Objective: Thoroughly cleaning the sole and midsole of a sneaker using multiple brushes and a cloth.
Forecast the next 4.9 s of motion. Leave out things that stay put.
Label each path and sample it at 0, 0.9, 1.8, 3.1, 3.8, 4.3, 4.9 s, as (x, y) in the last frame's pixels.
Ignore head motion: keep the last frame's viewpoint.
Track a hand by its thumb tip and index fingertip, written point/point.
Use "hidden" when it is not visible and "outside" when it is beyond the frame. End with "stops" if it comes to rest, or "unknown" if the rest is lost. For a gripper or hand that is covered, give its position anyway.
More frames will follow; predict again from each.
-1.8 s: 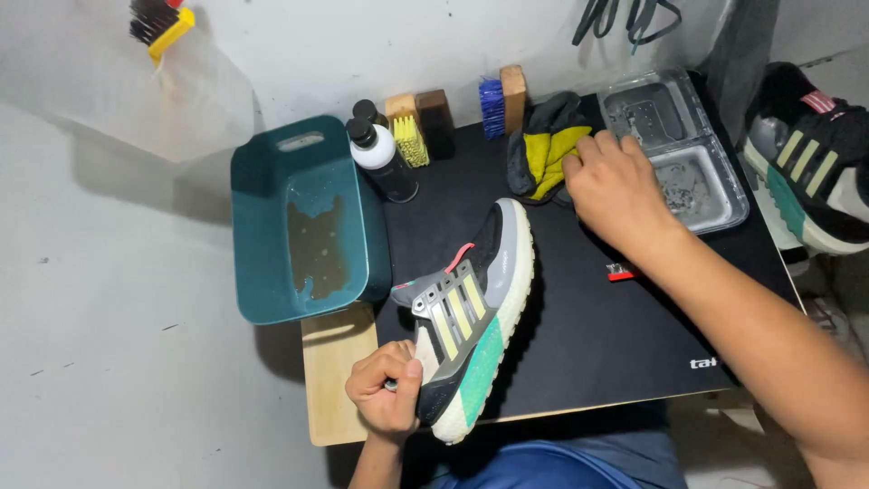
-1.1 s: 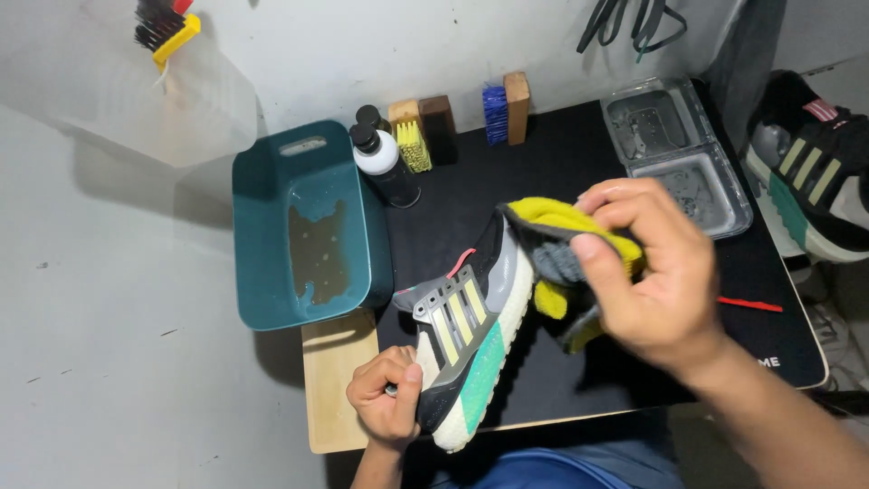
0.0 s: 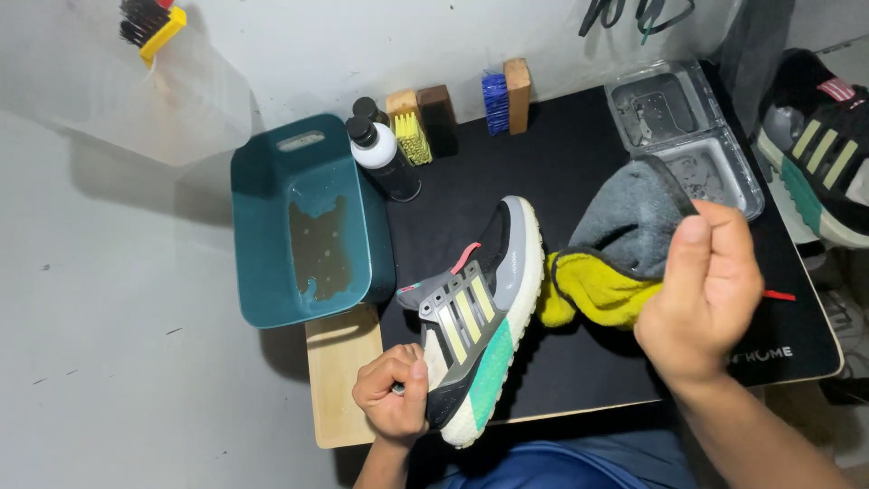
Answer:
yellow and grey cloth: (618, 251) (559, 273) (521, 348) (586, 339) (515, 192) (503, 195) (545, 270)
right hand: (697, 226)/(680, 221) (519, 330)/(519, 311) (479, 416)/(477, 360) (595, 365)/(612, 317) (529, 183)/(531, 161) (501, 201)/(498, 184) (556, 320)/(550, 273)

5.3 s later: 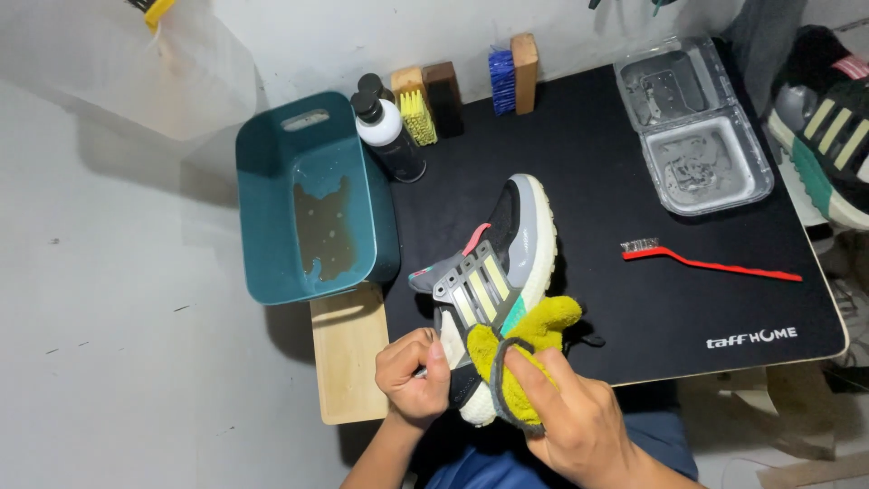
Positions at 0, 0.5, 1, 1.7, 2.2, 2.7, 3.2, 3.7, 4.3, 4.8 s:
black and grey sneaker with cream stripes: (493, 292) (499, 311) (514, 330) (505, 306) (506, 303) (556, 313) (543, 306) (520, 323) (585, 374) (557, 328)
yellow and grey cloth: (523, 353) (508, 417) (588, 384) (513, 129) stops
left hand: (438, 345)/(430, 375) (441, 362)/(429, 393) (481, 399)/(448, 423) (517, 399)/(468, 420) (489, 390)/(437, 319) (500, 414)/(469, 332) (513, 364)/(511, 352) (466, 386)/(396, 349) outside/(434, 461) (590, 485)/outside
right hand: (523, 398)/(511, 354) outside/(496, 438) (608, 413)/(590, 382) (522, 170)/(532, 114) (564, 207)/(551, 173) (674, 228)/(572, 179) (609, 208)/(586, 216) (642, 256)/(611, 248) (750, 239)/(683, 254) (624, 216)/(562, 223)

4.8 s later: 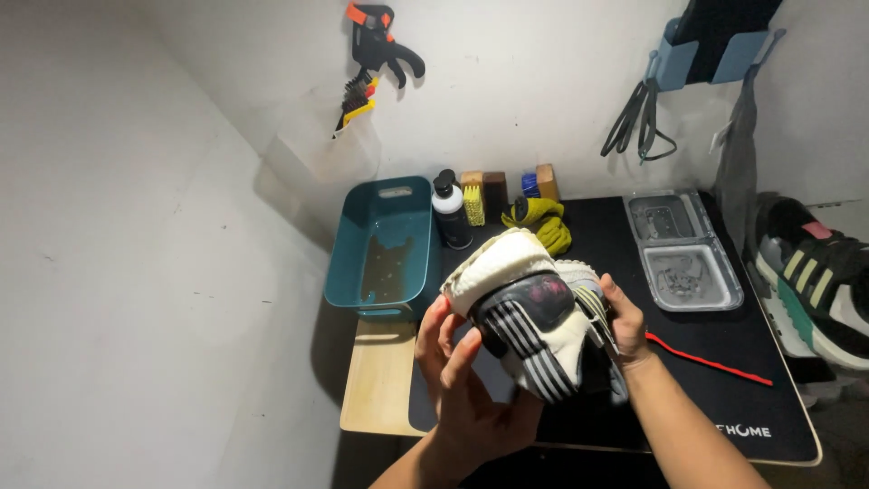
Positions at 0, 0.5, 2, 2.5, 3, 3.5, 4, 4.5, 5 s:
black and grey sneaker with cream stripes: (536, 319) (522, 292) (528, 271) (534, 285) (529, 284) (526, 290) (522, 295) (515, 286) (516, 285)
thin red brush: (703, 361) (703, 361) (703, 361) (703, 361) (674, 351) (639, 305) (590, 214) (583, 190) (583, 190)
left hand: (530, 371)/(478, 332) (466, 247)/(470, 211) (519, 314)/(538, 276) (517, 296)/(544, 269) (507, 298)/(536, 275) (501, 303)/(532, 273) (500, 319)/(517, 296) (495, 309)/(518, 291) (496, 303)/(516, 292)
right hand: (602, 276)/(559, 276) (556, 327)/(524, 297) (548, 281)/(528, 278) (616, 249)/(614, 269) (681, 348)/(684, 348) (652, 334)/(645, 317) (591, 255)/(595, 241) (555, 189)/(559, 167) (538, 184)/(551, 169)

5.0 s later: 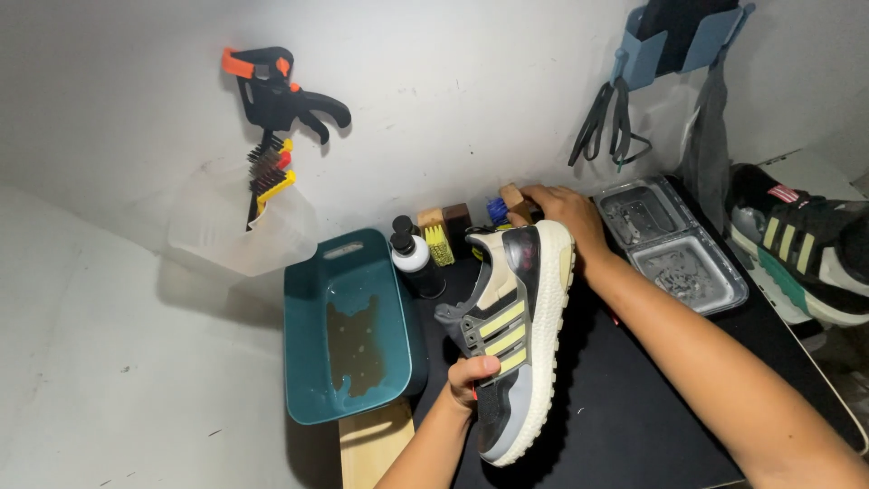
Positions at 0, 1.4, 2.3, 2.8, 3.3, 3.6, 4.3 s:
black and grey sneaker with cream stripes: (513, 337) (551, 369) (564, 385) (558, 383) (543, 350) stops
wooden brush with blue bristles: (509, 206) (548, 160) (542, 277) (615, 220) (755, 296) (731, 260) (680, 249)
left hand: (496, 363)/(515, 344) (522, 404)/(549, 369) (520, 399)/(546, 357) (526, 403)/(550, 356) (517, 394)/(508, 362) (511, 372)/(541, 361) (523, 370)/(550, 341)
right hand: (511, 217)/(519, 196) (547, 185)/(563, 140) (531, 292)/(517, 230) (609, 204)/(603, 182) (771, 323)/(752, 262) (730, 262)/(752, 223) (671, 257)/(682, 230)

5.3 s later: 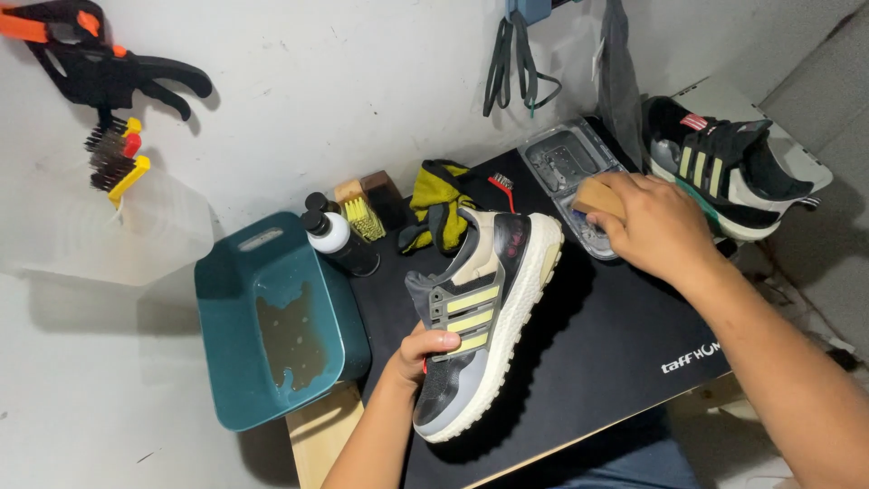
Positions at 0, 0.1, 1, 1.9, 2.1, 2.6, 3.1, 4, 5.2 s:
wooden brush with blue bristles: (599, 201) (602, 197) (628, 196) (628, 192) (626, 196) (628, 203) (615, 212) (494, 398) (559, 268)
left hand: (458, 344)/(480, 312) (455, 344)/(484, 317) (456, 344)/(486, 309) (455, 344)/(482, 326) (456, 341)/(485, 321) (454, 339)/(487, 308) (454, 339)/(485, 304) (468, 325)/(484, 302) (477, 328)/(490, 319)
right hand: (598, 216)/(599, 181) (601, 214)/(600, 178) (627, 217)/(640, 176) (626, 217)/(642, 173) (633, 217)/(637, 175) (626, 227)/(635, 183) (603, 223)/(621, 197) (484, 423)/(478, 378) (537, 288)/(550, 245)

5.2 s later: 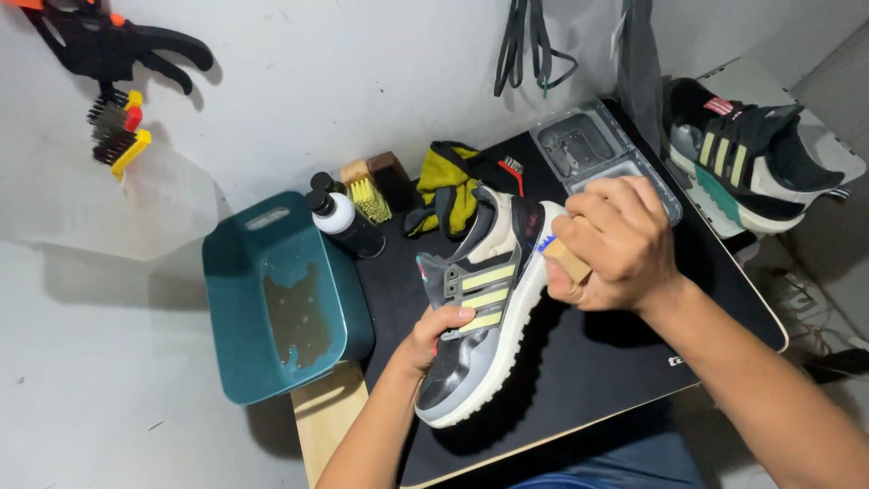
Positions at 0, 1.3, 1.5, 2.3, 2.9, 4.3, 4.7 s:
black and grey sneaker with cream stripes: (489, 302) (492, 305) (490, 310) (511, 335) (535, 330) (542, 347) (538, 354)
wooden brush with blue bristles: (566, 253) (546, 319) (556, 301) (663, 231) (758, 326) (679, 459) (665, 482)
left hand: (480, 312)/(494, 303) (477, 316)/(499, 287) (480, 321)/(504, 291) (486, 375)/(508, 305) (509, 409)/(523, 317) (650, 348)/(581, 376) (646, 348)/(577, 376)
right hand: (542, 273)/(558, 230) (527, 331)/(530, 294) (536, 314)/(546, 269) (710, 225)/(637, 223) outside/(727, 293) outside/(649, 422) outside/(639, 438)

